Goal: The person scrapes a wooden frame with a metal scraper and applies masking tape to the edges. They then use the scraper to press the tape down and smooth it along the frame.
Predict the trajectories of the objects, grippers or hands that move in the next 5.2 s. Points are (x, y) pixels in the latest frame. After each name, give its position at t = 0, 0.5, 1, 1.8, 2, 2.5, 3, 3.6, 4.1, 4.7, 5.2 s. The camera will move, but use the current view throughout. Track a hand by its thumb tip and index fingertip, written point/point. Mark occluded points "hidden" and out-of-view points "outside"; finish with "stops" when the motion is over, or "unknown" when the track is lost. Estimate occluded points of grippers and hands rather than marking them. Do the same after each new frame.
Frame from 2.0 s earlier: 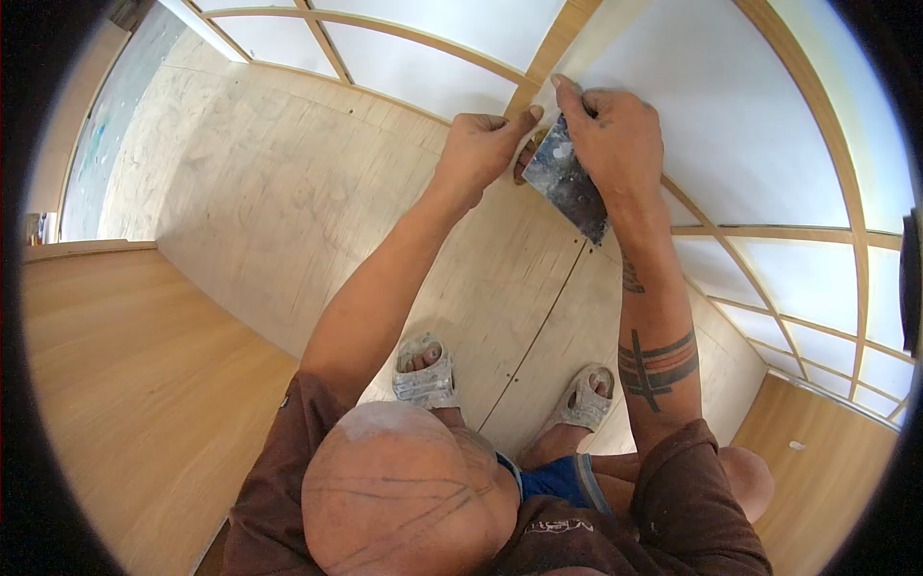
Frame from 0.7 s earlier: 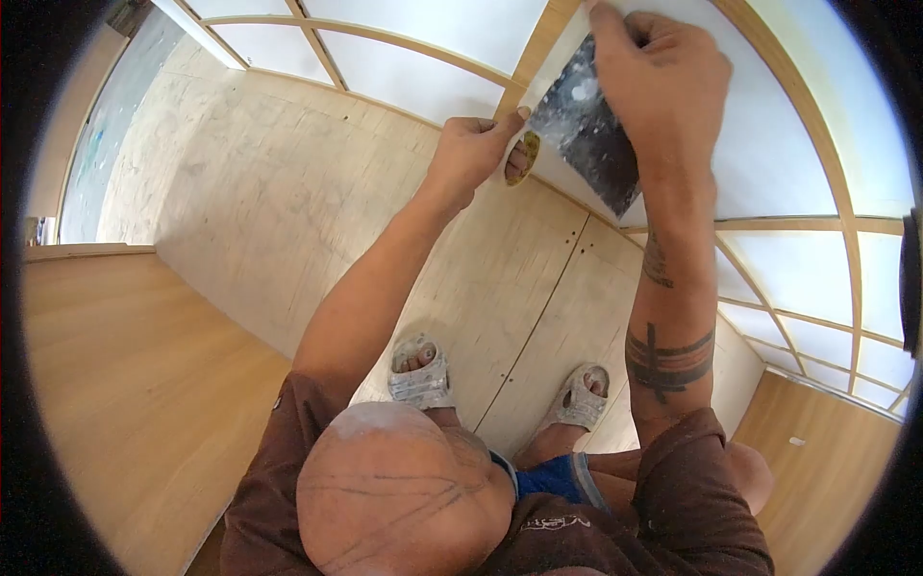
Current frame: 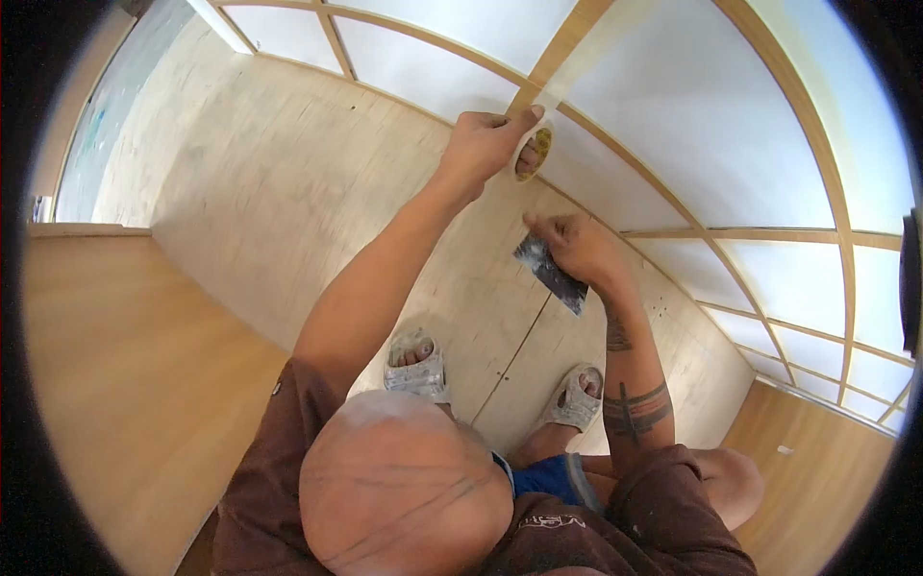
paint-stained metal scraper: (551, 271) (583, 173) (628, 115) (593, 103) (584, 103) (558, 113) (561, 115) (562, 110) (590, 92) (750, 38) (732, 142)
roll of masking tape: (532, 153) (526, 161) (530, 155) (532, 159) (531, 154) (535, 148) (528, 138) (579, 245) (565, 281) (572, 283) (525, 211)
left hand: (540, 105)/(528, 141) (541, 112)/(522, 142) (545, 109)/(529, 141) (542, 112)/(534, 147) (543, 112)/(541, 146) (546, 120)/(546, 148) (533, 120)/(540, 146) (600, 276)/(587, 267) (574, 288)/(572, 271) (580, 291)/(573, 274) (526, 212)/(532, 225)
right hand: (534, 203)/(557, 240) (589, 186)/(601, 172) (641, 137)/(642, 114) (618, 117)/(612, 92) (609, 125)/(602, 95) (588, 158)/(576, 114) (582, 157)/(570, 112) (594, 150)/(575, 107) (623, 123)/(608, 82) (761, 65)/(768, 26) (738, 167)/(745, 149)

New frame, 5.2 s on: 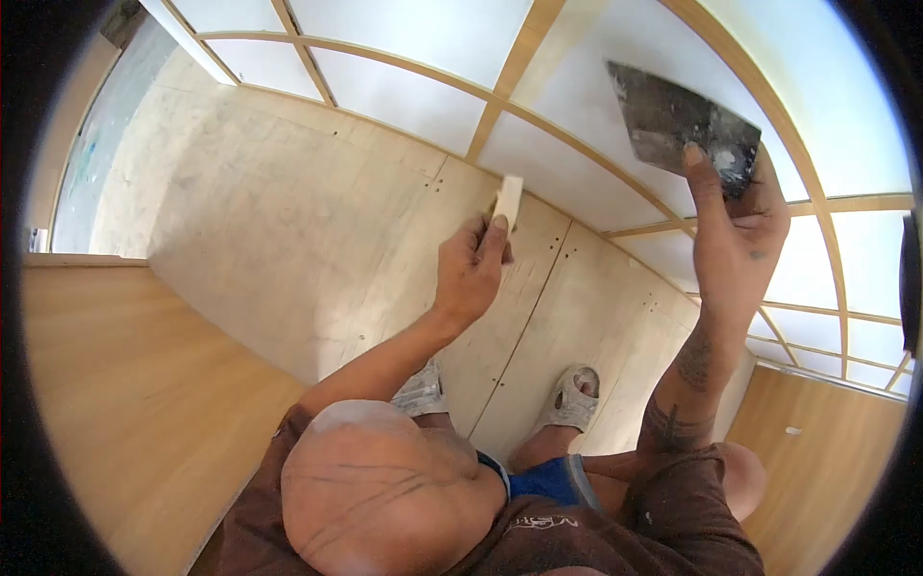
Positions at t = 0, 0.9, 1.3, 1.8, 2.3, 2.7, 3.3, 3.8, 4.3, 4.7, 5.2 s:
paint-stained metal scraper: (682, 127) (592, 313) (612, 309) (617, 333) (661, 342) (677, 335) (704, 328) (704, 323) stops
roll of masking tape: (500, 219) (598, 231) (613, 236) (627, 229) (703, 251) (719, 253) (746, 257) (746, 252) stops
left hand: (501, 220)/(508, 232) (600, 220)/(595, 208) (613, 173)/(604, 172) (641, 185)/(631, 174) (738, 210)/(728, 196) (755, 197)/(752, 169) (805, 217)/(807, 210) (808, 215)/(809, 206) (806, 213)/(807, 202) (811, 220)/(812, 209) (810, 212)/(801, 209)
right hand: (690, 149)/(697, 132) (594, 243)/(599, 227) (617, 250)/(618, 236) (623, 257)/(625, 246) (704, 259)/(686, 266) (730, 252)/(708, 262) (763, 245)/(735, 256) (764, 240)/(736, 255) stops

